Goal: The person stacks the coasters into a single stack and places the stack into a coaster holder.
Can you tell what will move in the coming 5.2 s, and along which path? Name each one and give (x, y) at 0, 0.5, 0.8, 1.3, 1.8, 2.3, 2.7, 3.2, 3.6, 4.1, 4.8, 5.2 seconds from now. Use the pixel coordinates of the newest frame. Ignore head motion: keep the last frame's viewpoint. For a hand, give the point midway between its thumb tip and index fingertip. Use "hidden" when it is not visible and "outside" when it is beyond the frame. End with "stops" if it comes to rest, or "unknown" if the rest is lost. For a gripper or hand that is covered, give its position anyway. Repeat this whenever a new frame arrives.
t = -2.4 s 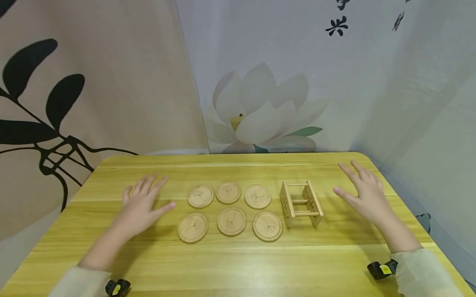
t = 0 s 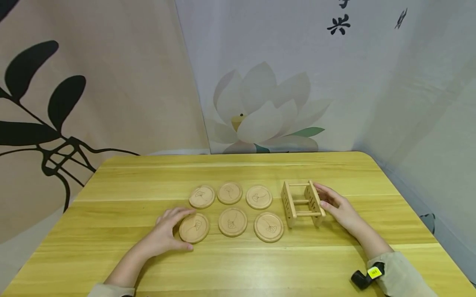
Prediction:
round wooden coaster: (194, 228) (194, 227) (194, 228) (194, 228) (193, 227) (198, 225) (203, 225) (211, 225) (218, 223) (224, 222) (231, 220) (232, 220)
left hand: (191, 228) (191, 228) (191, 228) (192, 228) (192, 226) (196, 225) (201, 225) (209, 224) (216, 223) (221, 221) (228, 220) (229, 220)

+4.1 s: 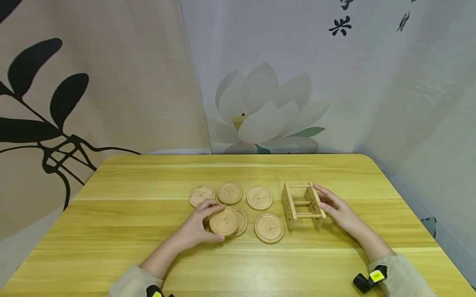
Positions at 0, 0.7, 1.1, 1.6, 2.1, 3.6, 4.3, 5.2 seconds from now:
left hand: (222, 221) (228, 220) (229, 220) (230, 221) (230, 221) (240, 217) (261, 224) (272, 229)

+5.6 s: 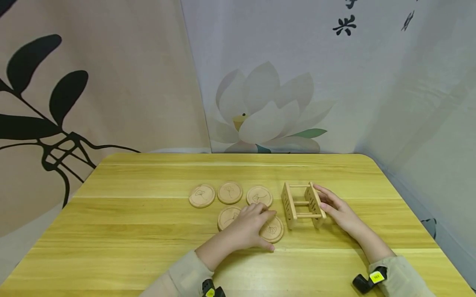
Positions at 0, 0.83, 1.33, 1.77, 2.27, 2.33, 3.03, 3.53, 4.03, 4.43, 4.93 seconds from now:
round wooden coaster: (269, 228) (269, 228) (270, 226) (270, 225) (269, 223) (268, 223) (259, 222) (249, 219) (239, 217) (232, 216) (231, 216)
left hand: (271, 229) (270, 229) (271, 227) (270, 225) (268, 224) (268, 223) (260, 223) (249, 221) (239, 219) (233, 217) (232, 216)

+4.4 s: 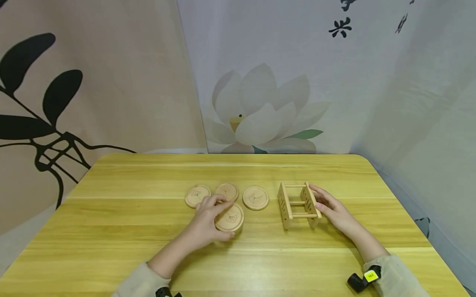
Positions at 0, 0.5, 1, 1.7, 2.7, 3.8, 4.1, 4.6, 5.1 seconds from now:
left hand: (230, 217) (229, 216) (229, 219) (230, 220) (229, 217) (212, 201) (207, 199) (201, 196) (200, 196)

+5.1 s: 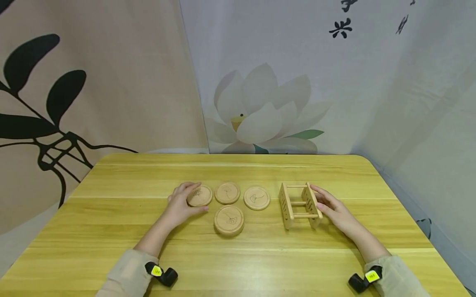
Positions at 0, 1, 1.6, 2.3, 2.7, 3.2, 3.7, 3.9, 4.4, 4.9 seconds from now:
round wooden coaster: (199, 196) (199, 196) (198, 195) (199, 194) (200, 195) (203, 196) (207, 199) (209, 199) (214, 202) (216, 205)
left hand: (201, 195) (199, 195) (198, 194) (198, 193) (201, 193) (203, 196) (208, 199) (209, 199) (213, 202) (217, 204)

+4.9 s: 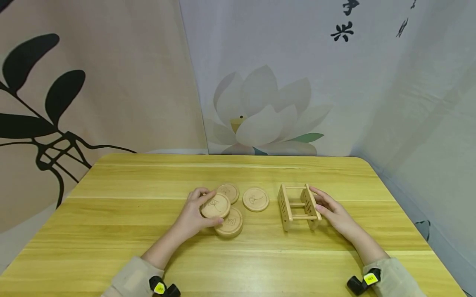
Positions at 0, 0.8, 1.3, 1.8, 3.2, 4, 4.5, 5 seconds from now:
round wooden coaster: (216, 206) (221, 211) (225, 214) (227, 217) stops
left hand: (216, 205) (222, 210) (225, 213) (227, 216) (223, 208) (208, 188) (211, 187) (215, 188)

